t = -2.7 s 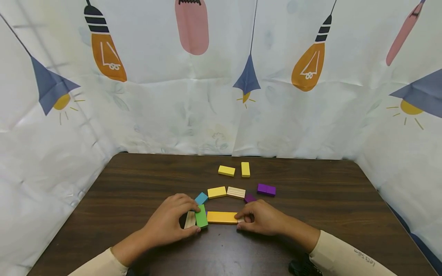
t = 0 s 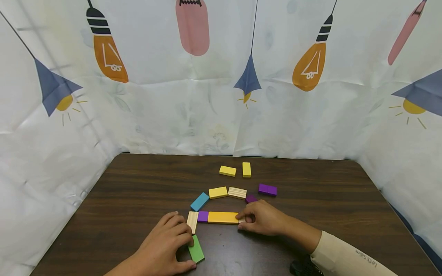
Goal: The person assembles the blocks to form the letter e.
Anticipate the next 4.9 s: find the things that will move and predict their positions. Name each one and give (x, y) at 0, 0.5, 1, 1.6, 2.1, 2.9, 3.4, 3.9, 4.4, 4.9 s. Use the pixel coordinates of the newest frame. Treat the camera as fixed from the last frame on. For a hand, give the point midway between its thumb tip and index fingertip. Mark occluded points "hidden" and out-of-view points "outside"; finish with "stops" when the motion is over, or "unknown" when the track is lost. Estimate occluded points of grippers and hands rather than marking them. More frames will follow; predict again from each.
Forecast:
left hand: (186, 261) (186, 261) (190, 247) (207, 221) (213, 219) (213, 219) (213, 222) (211, 220) (203, 210) (207, 215)

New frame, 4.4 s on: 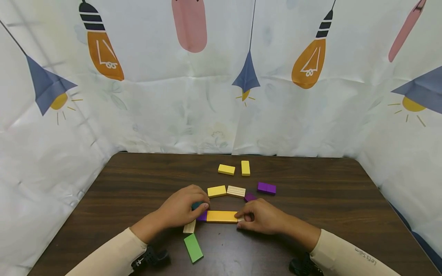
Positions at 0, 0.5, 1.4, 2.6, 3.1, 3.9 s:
left hand: (202, 209) (205, 215) (213, 224) stops
right hand: (229, 225) (229, 225) (229, 225) (243, 183) (241, 169) (241, 174)

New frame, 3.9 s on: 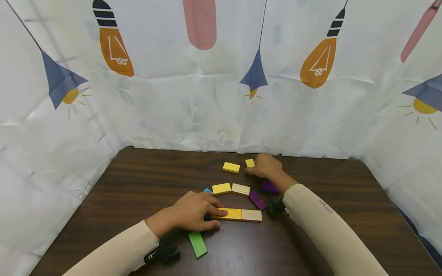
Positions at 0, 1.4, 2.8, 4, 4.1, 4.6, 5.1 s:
yellow rectangular block: (251, 164) (258, 187) (242, 225) (227, 249) (226, 250) (222, 256) (217, 262)
right hand: (246, 172) (255, 193) (238, 231) (223, 257) (222, 259) (218, 267) (211, 273)

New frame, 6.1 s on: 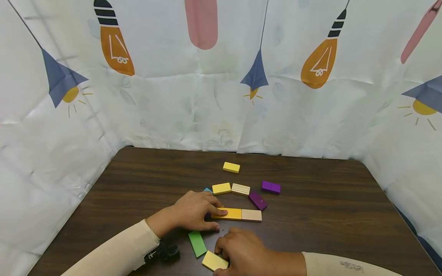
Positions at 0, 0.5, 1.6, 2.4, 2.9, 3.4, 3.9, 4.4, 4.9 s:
yellow rectangular block: (231, 167) (231, 167) (231, 167) (231, 167) (234, 166) (245, 163) (253, 171) (252, 185) (251, 200)
right hand: (208, 269) (220, 222) (232, 171) (228, 170) (232, 170) (243, 167) (251, 175) (252, 191) (251, 205)

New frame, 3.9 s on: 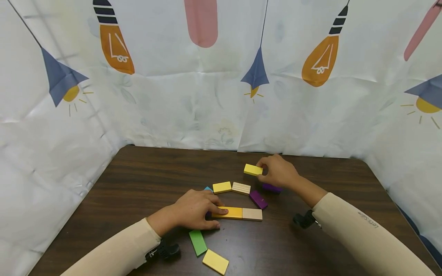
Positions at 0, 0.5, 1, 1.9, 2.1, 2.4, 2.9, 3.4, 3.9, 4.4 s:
yellow rectangular block: (253, 170) (253, 184) (252, 199) (248, 225) (247, 230) (247, 238) (246, 245) (246, 252) (244, 259) (242, 265)
right hand: (252, 174) (252, 190) (251, 204) (247, 229) (246, 235) (245, 242) (245, 251) (244, 259) (243, 267) (242, 272)

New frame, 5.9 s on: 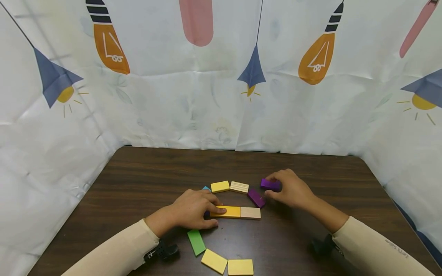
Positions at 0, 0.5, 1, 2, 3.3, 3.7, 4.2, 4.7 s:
small purple square block: (265, 184) (265, 183) (265, 183) (267, 205) (262, 245) (260, 254) (260, 260) (261, 260)
right hand: (261, 190) (261, 186) (260, 186) (261, 208) (256, 250) (255, 259) (254, 266) (253, 266)

